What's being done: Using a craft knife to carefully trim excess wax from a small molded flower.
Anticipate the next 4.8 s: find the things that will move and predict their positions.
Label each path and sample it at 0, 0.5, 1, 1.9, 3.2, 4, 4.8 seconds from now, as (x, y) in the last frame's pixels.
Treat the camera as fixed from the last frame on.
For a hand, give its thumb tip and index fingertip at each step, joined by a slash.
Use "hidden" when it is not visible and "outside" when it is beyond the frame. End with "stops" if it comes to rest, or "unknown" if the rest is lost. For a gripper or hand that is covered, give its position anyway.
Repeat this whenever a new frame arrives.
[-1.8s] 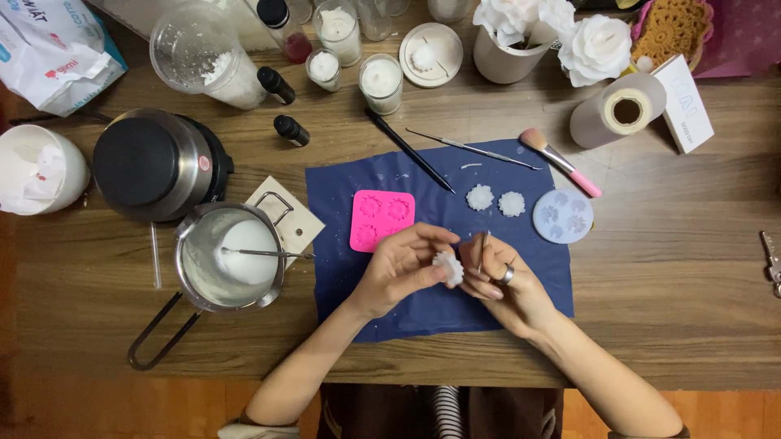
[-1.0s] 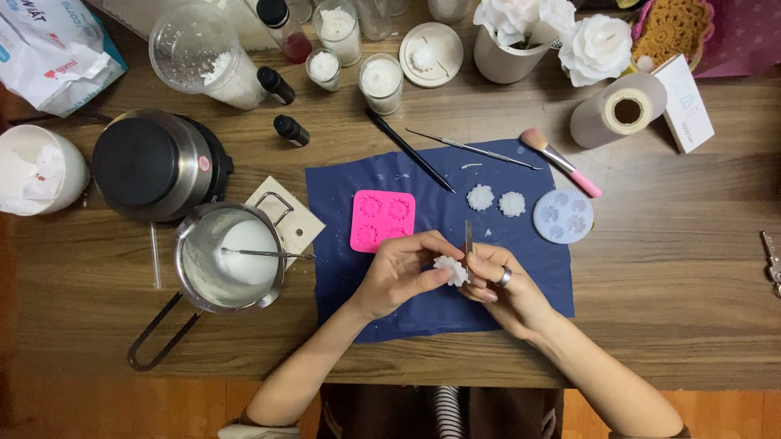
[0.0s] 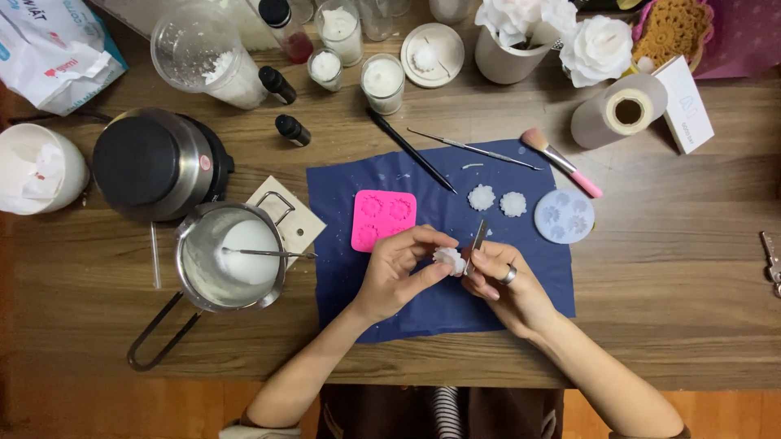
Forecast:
left hand: (450, 267)/(455, 244) (450, 269)/(454, 249) (454, 274)/(458, 248) (451, 270)/(457, 249) (456, 272)/(462, 254) stops

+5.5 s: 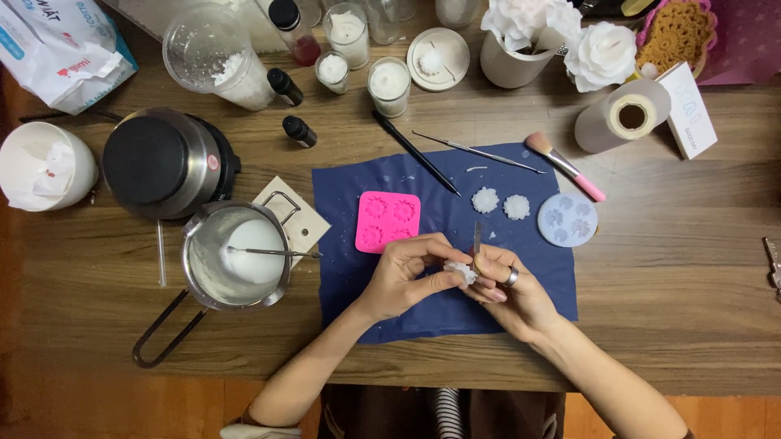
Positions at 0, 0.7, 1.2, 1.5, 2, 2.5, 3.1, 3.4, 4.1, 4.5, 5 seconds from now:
white wax flower: (460, 273) (460, 274) (449, 256) (450, 255) (450, 264) (449, 265) (451, 264) (450, 264) (450, 263) (443, 250) (444, 255)
metal craft knife: (476, 246) (476, 247) (485, 244) (509, 230) (502, 262) (503, 254) (505, 246) (507, 245) stops
left hand: (461, 278)/(468, 260) (461, 281)/(471, 261) (446, 263)/(450, 228) (451, 276)/(455, 237) (453, 279)/(461, 247) (454, 269)/(460, 256) (455, 265)/(460, 257) (456, 268)/(460, 258) (457, 266)/(459, 257) (446, 266)/(457, 243) (448, 266)/(454, 240)
right hand: (474, 257)/(483, 278) (473, 258)/(480, 278) (483, 248)/(482, 273) (495, 245)/(486, 256) (481, 270)/(480, 274) (477, 268)/(473, 274) (478, 261)/(475, 266) (479, 261)/(476, 269) (490, 254)/(486, 265) (488, 258)/(488, 270) (483, 262)/(484, 268)

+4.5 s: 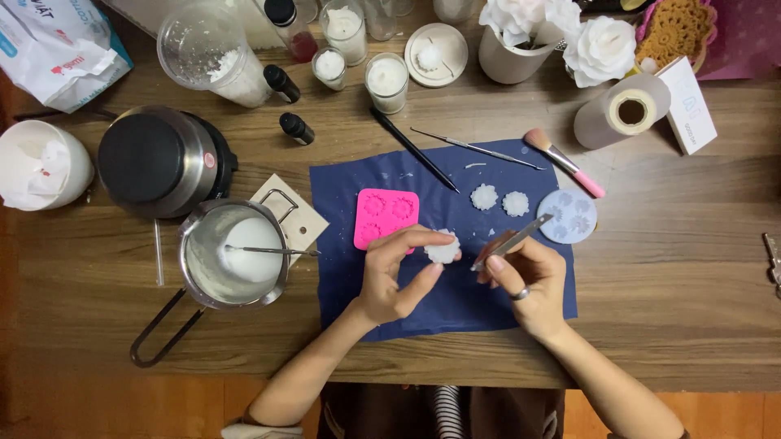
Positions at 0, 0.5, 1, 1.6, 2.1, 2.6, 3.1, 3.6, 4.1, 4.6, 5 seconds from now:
white wax flower: (442, 248) (443, 253) (446, 255) (453, 264) stops
metal craft knife: (512, 240) (511, 241) (508, 241) (497, 245) (491, 242) (485, 246) (487, 245) (490, 247) (500, 242) (488, 241) (485, 244)
left hand: (445, 264)/(456, 241) (447, 264)/(453, 238) (446, 264)/(455, 240) (454, 269)/(459, 251) (456, 270)/(465, 252) (457, 271)/(467, 251) (457, 268)/(469, 251) (455, 267)/(468, 251) (451, 264)/(462, 248) stops
right hand: (487, 256)/(487, 268) (482, 260)/(483, 266) (480, 258)/(481, 264) (482, 257)/(476, 264) (480, 263)/(473, 274) (475, 260)/(471, 277) (474, 261)/(470, 274) (475, 262)/(470, 277) (489, 256)/(481, 267) (480, 256)/(476, 272) (480, 258)/(476, 272)

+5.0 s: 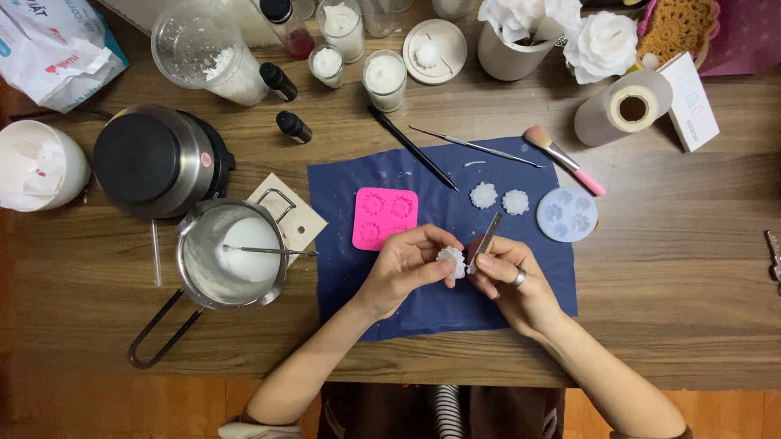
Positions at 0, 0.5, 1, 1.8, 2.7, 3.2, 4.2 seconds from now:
white wax flower: (451, 262) (441, 250) (452, 257) (455, 261) (457, 264) (458, 266) (459, 273)
left hand: (451, 267)/(460, 249) (442, 257)/(444, 235) (452, 265)/(455, 243) (457, 268)/(461, 245) (462, 273)/(467, 248) (462, 274)/(468, 250) (467, 281)/(467, 275)

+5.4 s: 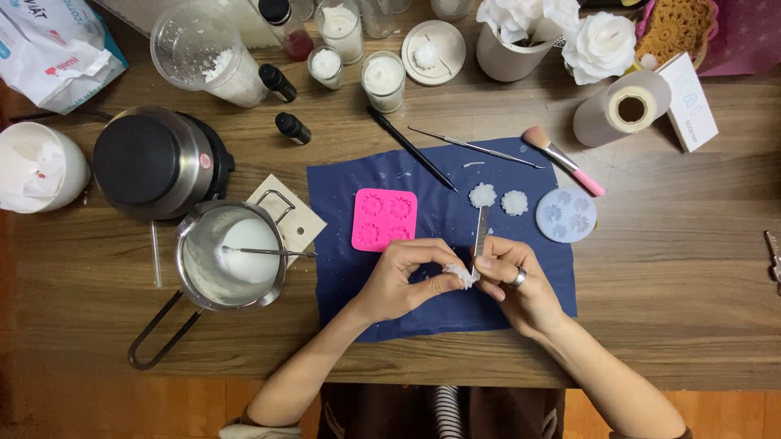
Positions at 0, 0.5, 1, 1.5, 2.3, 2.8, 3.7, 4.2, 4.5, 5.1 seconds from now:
white wax flower: (459, 276) (460, 277) (460, 278) (460, 278) (460, 275) (460, 274) (442, 260) (447, 261) (450, 265) (452, 267)
metal craft knife: (480, 241) (481, 240) (481, 243) (482, 242) (480, 239) (480, 237) (500, 227) (508, 241) (490, 245) (489, 243)
left hand: (468, 281)/(471, 275) (469, 285)/(474, 276) (469, 284)/(475, 275) (469, 284)/(475, 277) (465, 281)/(471, 274) (467, 279)/(471, 273) (453, 262)/(453, 265) (455, 268)/(459, 265) (454, 275)/(454, 250) (458, 274)/(460, 256)
right hand: (476, 257)/(484, 274) (477, 259)/(483, 276) (476, 257)/(484, 274) (475, 258)/(483, 275) (475, 254)/(476, 272) (475, 248)/(475, 266) (501, 242)/(490, 257) (506, 248)/(500, 262) (486, 261)/(479, 276) (480, 257)/(481, 278)

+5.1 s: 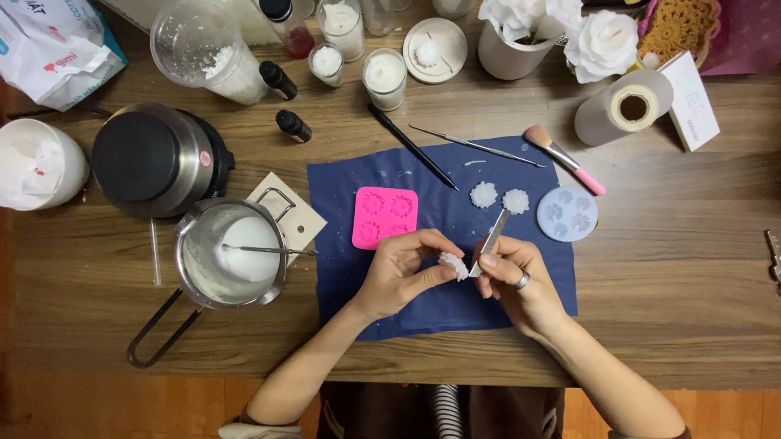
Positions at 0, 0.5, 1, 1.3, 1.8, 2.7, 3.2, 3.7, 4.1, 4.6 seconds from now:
metal craft knife: (491, 241) (491, 243) (486, 241) (486, 240) (485, 239) (484, 239) (483, 239) (494, 234) (517, 237) (526, 244)
left hand: (459, 273)/(461, 254) (461, 273)/(462, 258) (462, 275)/(465, 260) (463, 276)/(466, 261) (465, 276)/(468, 262) (467, 275)/(468, 263) (464, 274)/(468, 264) (455, 263)/(457, 256) (457, 265)/(461, 264) (452, 256)/(458, 253)
right hand: (481, 256)/(482, 276) (483, 255)/(482, 277) (479, 255)/(484, 277) (479, 253)/(484, 277) (480, 251)/(482, 271) (477, 252)/(479, 272) (476, 253)/(476, 273) (486, 246)/(483, 263) (486, 248)/(495, 261) (494, 249)/(501, 261)

